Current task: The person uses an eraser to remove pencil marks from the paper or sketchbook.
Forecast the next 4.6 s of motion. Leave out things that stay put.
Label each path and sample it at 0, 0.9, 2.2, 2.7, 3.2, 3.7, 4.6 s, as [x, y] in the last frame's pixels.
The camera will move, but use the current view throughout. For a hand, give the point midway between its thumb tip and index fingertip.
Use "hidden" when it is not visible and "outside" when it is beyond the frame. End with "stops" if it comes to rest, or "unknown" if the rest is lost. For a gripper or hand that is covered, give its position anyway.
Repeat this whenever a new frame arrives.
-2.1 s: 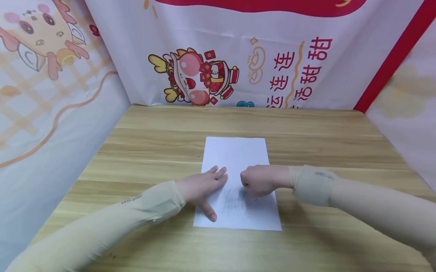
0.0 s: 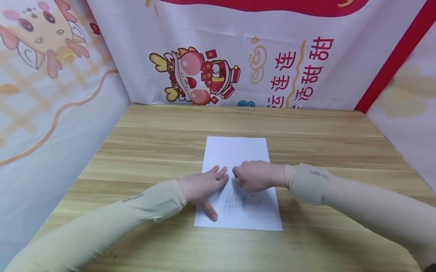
small white eraser: [236, 181] [252, 200] [244, 188] [250, 199] [248, 203] [236, 186] [250, 205]
right hand: [237, 181] [256, 200] [244, 186] [254, 197] [252, 199] [239, 188] [254, 204]

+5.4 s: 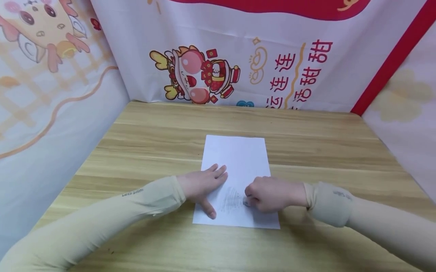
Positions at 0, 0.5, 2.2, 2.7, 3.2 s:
small white eraser: [247, 201] [241, 201] [242, 205] [242, 198] [241, 192]

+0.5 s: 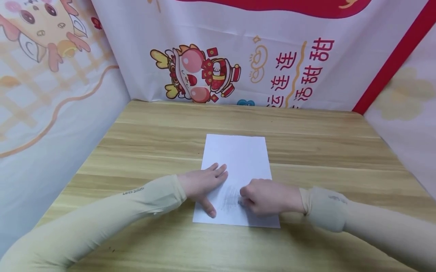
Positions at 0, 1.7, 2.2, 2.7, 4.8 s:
small white eraser: [241, 200] [243, 204] [242, 197] [241, 191] [256, 196]

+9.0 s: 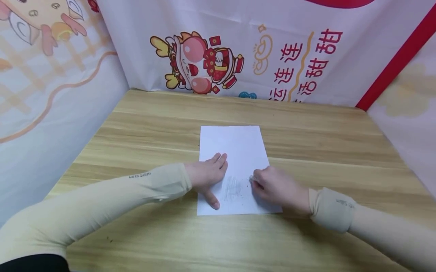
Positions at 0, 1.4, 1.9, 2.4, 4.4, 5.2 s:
small white eraser: hidden [247, 184] [244, 194] hidden [242, 182] [233, 200]

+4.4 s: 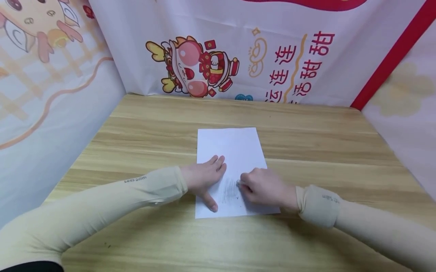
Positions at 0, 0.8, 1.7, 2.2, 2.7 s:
small white eraser: [239, 184] [230, 201] [227, 203] stops
right hand: [240, 191] [237, 201] [234, 202] stops

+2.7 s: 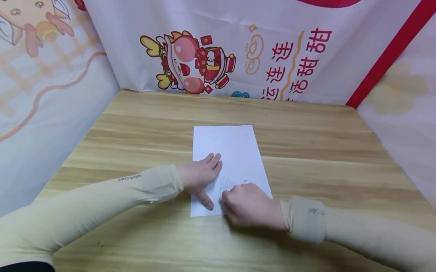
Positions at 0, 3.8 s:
small white eraser: [221, 201] [228, 192]

